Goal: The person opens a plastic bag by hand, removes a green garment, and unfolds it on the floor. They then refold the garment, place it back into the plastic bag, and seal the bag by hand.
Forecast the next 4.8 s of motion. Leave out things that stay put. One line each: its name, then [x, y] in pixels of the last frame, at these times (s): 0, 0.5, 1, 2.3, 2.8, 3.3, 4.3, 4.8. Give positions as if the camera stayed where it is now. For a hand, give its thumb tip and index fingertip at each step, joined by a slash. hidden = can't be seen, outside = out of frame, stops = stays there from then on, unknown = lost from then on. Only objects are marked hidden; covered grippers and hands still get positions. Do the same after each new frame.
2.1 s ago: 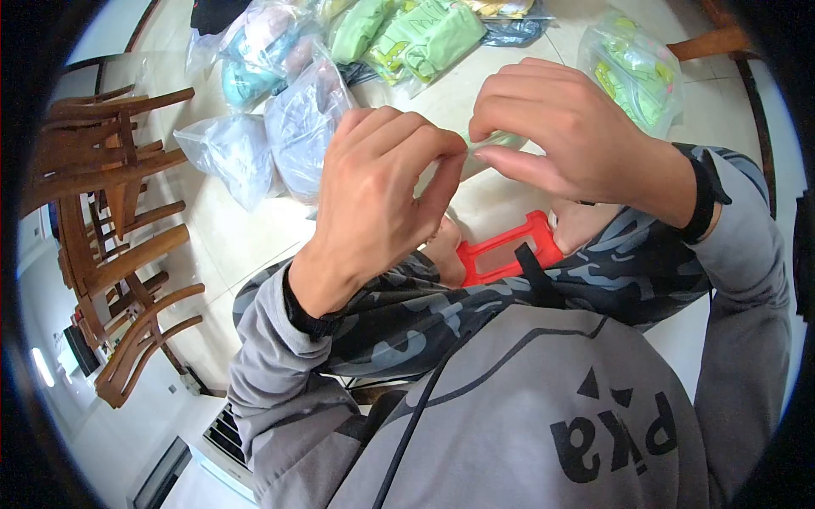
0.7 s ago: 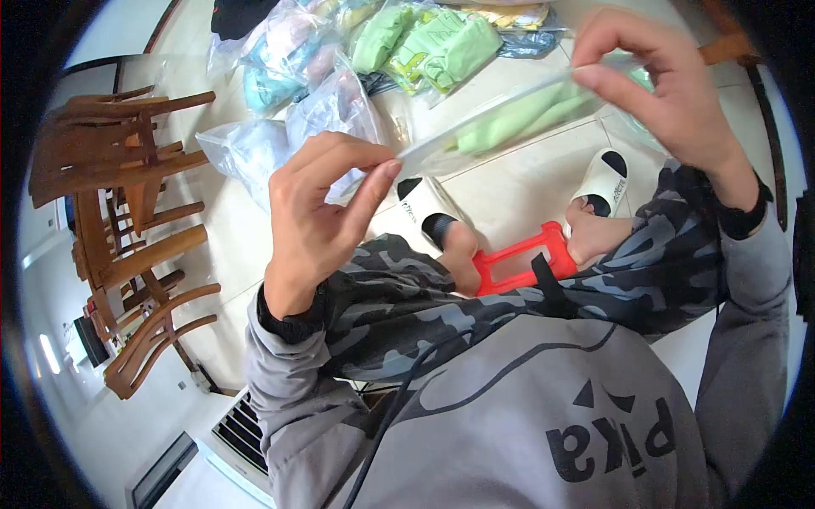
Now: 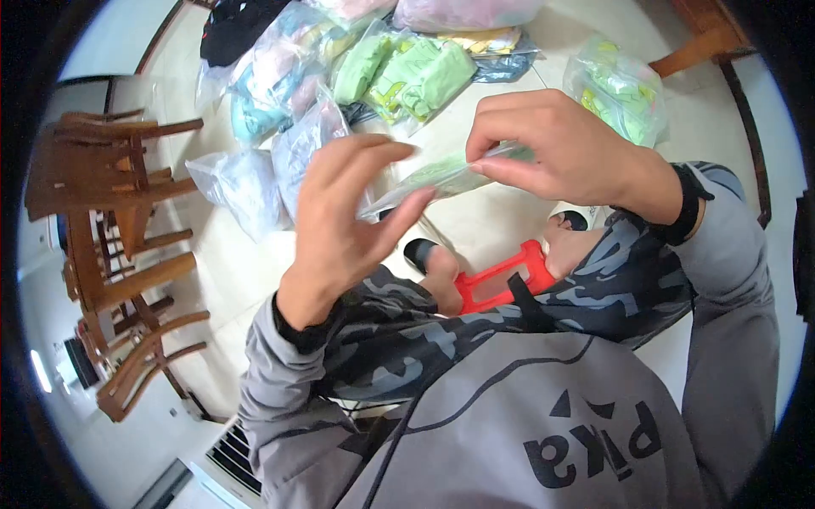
left hand: [419, 193]/[401, 171] [420, 193]/[420, 188] [419, 204]/[422, 197] [423, 214]/[418, 205] [423, 211]/[420, 203] [426, 215]/[423, 207] [435, 205]/[431, 194] [430, 197]/[427, 185]
right hand: [490, 166]/[491, 152] [481, 175]/[470, 157] [477, 178]/[476, 169] [474, 187]/[469, 177] [472, 186]/[467, 176] [472, 196]/[468, 184] [475, 186]/[470, 177] [482, 172]/[475, 163]

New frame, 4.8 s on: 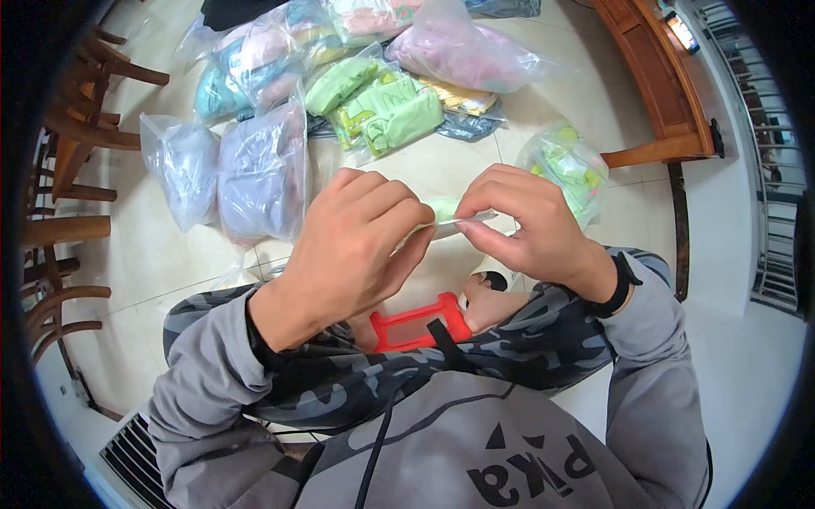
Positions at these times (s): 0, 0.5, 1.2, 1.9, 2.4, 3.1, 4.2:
clear zip bag with folded green garment: [443, 216] [442, 220] [441, 226] [443, 231] [453, 228] [518, 176] [453, 199]
left hand: [417, 234]/[424, 223] [422, 244]/[429, 232] [413, 245]/[420, 239] [420, 246]/[431, 237] [417, 226]/[416, 221] [356, 197]/[355, 190] [337, 99]/[340, 96]
right hand: [469, 223]/[469, 215] [462, 237]/[464, 224] [462, 241]/[469, 228] [458, 248]/[468, 235] [485, 212]/[490, 209] [658, 119]/[632, 109] [593, 135]/[570, 137]

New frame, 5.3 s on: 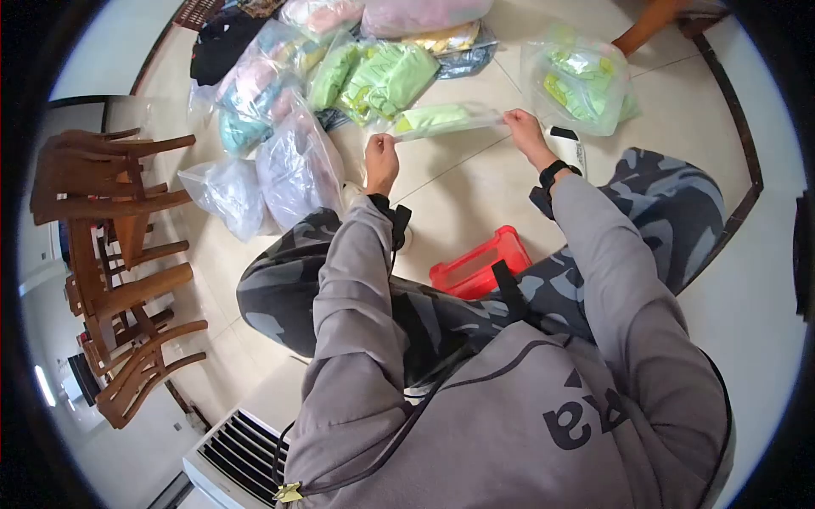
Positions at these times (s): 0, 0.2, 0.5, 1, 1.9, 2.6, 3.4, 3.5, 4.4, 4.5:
clear zip bag with folded green garment: [436, 121] [450, 146] [451, 154] [453, 164] [445, 153] outside [401, 166] [427, 184] [430, 214] [428, 223]
left hand: [389, 136]/[391, 141] [406, 156]/[408, 162] [410, 171]/[412, 178] [412, 178]/[414, 181] [422, 167]/[426, 175] [494, 72]/[419, 2] [352, 208]/[364, 165] [388, 224]/[380, 190] [412, 290]/[408, 253] [419, 299]/[409, 260]
right hand: [504, 116]/[502, 122] [507, 146]/[507, 154] [504, 153]/[505, 164] [503, 157]/[507, 163] [464, 137]/[458, 141] outside [528, 159]/[515, 120] [533, 174]/[532, 136] [535, 220]/[510, 203] [528, 246]/[507, 214]

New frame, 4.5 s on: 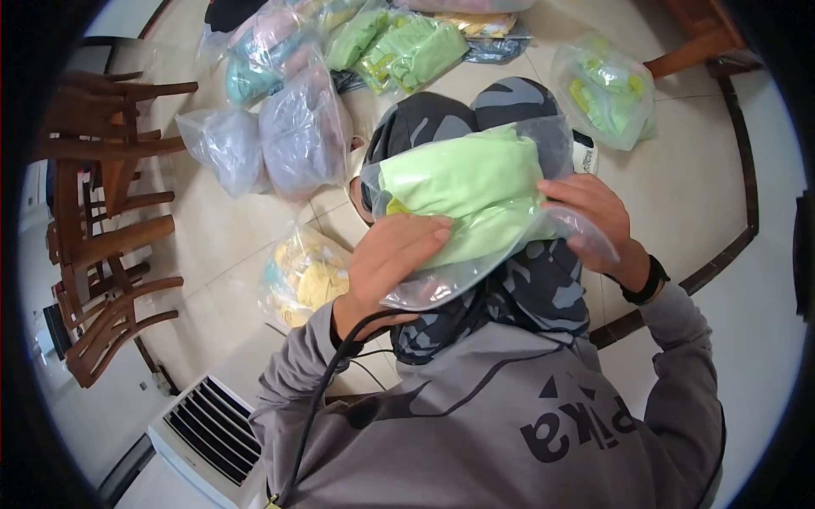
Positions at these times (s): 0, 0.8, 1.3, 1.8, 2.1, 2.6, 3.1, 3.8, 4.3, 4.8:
clear zip bag with folded green garment: [469, 199] [467, 194] [467, 186] [476, 197] [459, 178] [467, 159] [449, 91] [465, 12] [466, 78] [475, 31]
left hand: [445, 280]/[442, 235] [407, 199]/[419, 206] [397, 170]/[396, 158] [408, 213]/[421, 183] [456, 229]/[445, 158] [460, 193]/[452, 119] [439, 112]/[423, 84] [460, 35]/[444, 14] [479, 93]/[454, 74] [480, 47]/[463, 27]
right hand: [568, 240]/[548, 205] [555, 164]/[537, 182] [536, 130]/[532, 148] [518, 253]/[507, 239] [497, 236]/[458, 180] [494, 159]/[467, 112] [482, 87]/[455, 57] [477, 16]/outside [477, 88]/[466, 64] [482, 45]/[476, 14]

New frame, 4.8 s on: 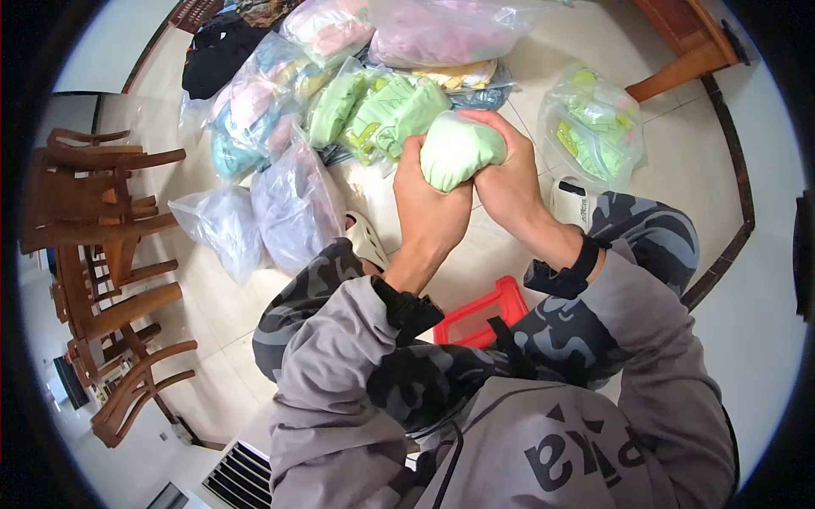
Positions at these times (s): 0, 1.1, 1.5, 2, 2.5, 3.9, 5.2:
clear zip bag with folded green garment: [458, 149] [465, 135] [468, 201] [496, 212] [480, 224] [380, 115] [380, 115]
clear zip bag with folded green garment: hidden hidden hidden hidden hidden [597, 138] [596, 117]
left hand: [464, 165]/[445, 140] [470, 198]/[449, 133] [475, 240]/[478, 203] [506, 255]/[513, 242] [508, 267]/[506, 251] [344, 191]/[335, 165] [402, 199]/[397, 167]
right hand: [467, 159]/[458, 119] [474, 151]/[463, 100] [503, 148]/[516, 88] [510, 132]/[491, 128] [497, 168]/[474, 167] [578, 159]/[576, 165] [594, 128]/[589, 129]

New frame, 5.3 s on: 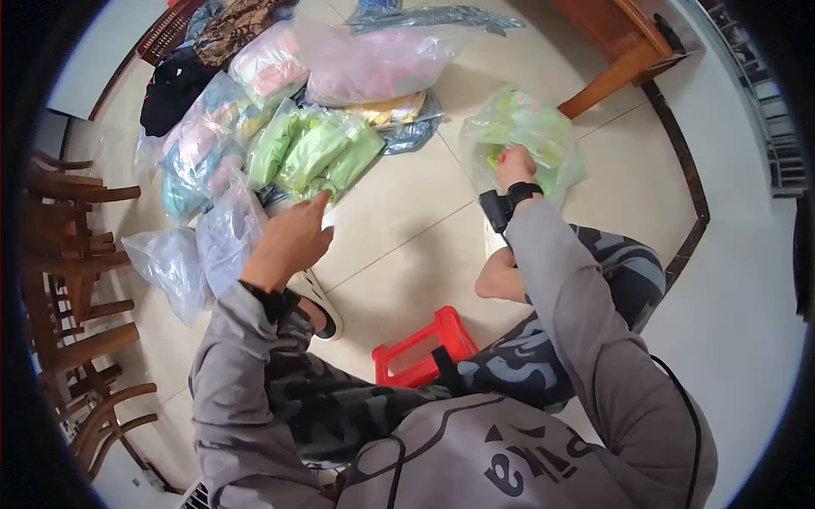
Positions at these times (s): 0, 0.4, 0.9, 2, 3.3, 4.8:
clear zip bag with folded green garment: [520, 131] [355, 190] [340, 303] [367, 244] [366, 265] [394, 271]
left hand: [327, 230]/[325, 194] [332, 209]/[322, 159] [316, 207]/[338, 210] [399, 269]/[392, 284] [396, 294]/[398, 294] [386, 250]/[412, 274]
right hand: [517, 146]/[512, 148] [423, 137]/[423, 148] [439, 144]/[417, 183] [388, 245]/[394, 261] [383, 284]/[405, 294] [399, 228]/[405, 269]

